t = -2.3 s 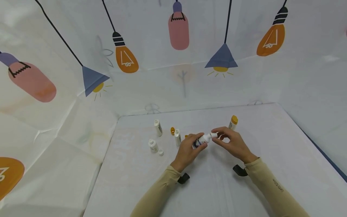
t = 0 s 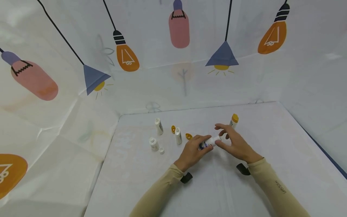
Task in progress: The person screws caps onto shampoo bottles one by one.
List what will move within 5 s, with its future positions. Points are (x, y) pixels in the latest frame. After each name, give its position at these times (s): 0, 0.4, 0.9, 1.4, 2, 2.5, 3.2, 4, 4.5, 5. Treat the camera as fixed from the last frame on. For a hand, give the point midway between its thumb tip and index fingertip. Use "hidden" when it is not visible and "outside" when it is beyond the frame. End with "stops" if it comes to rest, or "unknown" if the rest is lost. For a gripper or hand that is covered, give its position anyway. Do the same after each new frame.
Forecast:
right hand: (217, 135) (221, 139) (221, 141) (222, 143) (222, 139) (223, 143) (222, 146) stops

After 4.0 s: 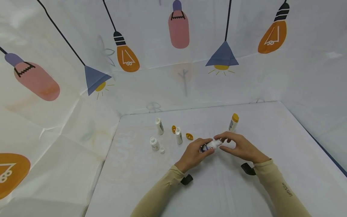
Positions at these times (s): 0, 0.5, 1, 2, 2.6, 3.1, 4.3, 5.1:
white bottle with blue label: (209, 146) (208, 146) (208, 147) (209, 146) (209, 144) (209, 143) (215, 126) (215, 123)
white screw cap: (219, 142) (217, 143) (217, 144) (218, 143) (217, 142) (217, 139) (218, 120) (216, 118)
left hand: (215, 147) (214, 147) (213, 147) (215, 147) (215, 145) (215, 142) (218, 125) (218, 122)
right hand: (220, 145) (219, 145) (219, 146) (220, 147) (219, 144) (220, 142) (249, 130) (244, 132)

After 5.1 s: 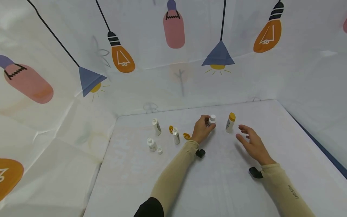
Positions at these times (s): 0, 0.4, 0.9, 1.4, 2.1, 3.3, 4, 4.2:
left hand: (214, 122) (213, 122) (211, 124) (210, 129) (198, 135) (175, 132) (177, 134) (177, 134)
right hand: (240, 131) (240, 132) (238, 132) (231, 132) (224, 133) (216, 132) (209, 130) (204, 129)

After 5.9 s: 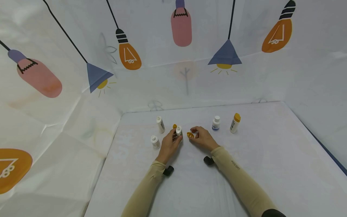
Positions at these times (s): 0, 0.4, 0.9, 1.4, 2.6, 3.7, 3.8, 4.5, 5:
slim white shampoo bottle: (179, 134) (180, 134) (179, 135) (180, 134) (185, 139) (187, 139) (187, 139) (187, 140) (189, 141)
left hand: (181, 133) (181, 134) (181, 134) (181, 133) (188, 138) (190, 139) (190, 140) (190, 140) (192, 142)

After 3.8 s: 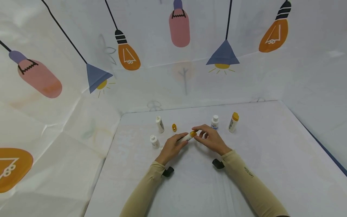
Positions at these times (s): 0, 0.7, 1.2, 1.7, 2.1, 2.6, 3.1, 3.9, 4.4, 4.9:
slim white shampoo bottle: (185, 139) (186, 139) (188, 141) (187, 139) (187, 139) (189, 141) (188, 140) (192, 144) stops
orange oval cap: (193, 134) (193, 133) (195, 137) (194, 134) (195, 136) (197, 138) (195, 136) (200, 142) (197, 138) (198, 139)
left hand: (189, 139) (189, 139) (191, 141) (190, 139) (190, 140) (192, 142) (191, 141) (195, 145) (193, 142) (193, 143)
right hand: (194, 134) (195, 134) (195, 135) (195, 135) (196, 138) (198, 140) (196, 138) (202, 143) stops

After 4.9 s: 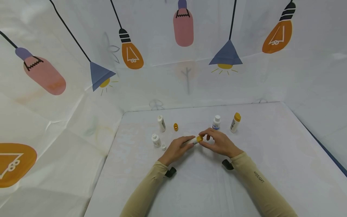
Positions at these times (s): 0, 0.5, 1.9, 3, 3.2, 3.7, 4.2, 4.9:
slim white shampoo bottle: (192, 142) (192, 142) (193, 142) (193, 143) (193, 143) (194, 143) (194, 143) (191, 133)
orange oval cap: (200, 139) (199, 139) (200, 140) (200, 141) (200, 141) (201, 140) (200, 139) (196, 127)
left hand: (195, 142) (196, 143) (194, 143) (195, 143) (196, 143) (197, 144) (197, 142) (194, 132)
right hand: (201, 141) (200, 139) (202, 143) (201, 144) (203, 144) (203, 143) (203, 142) (211, 136)

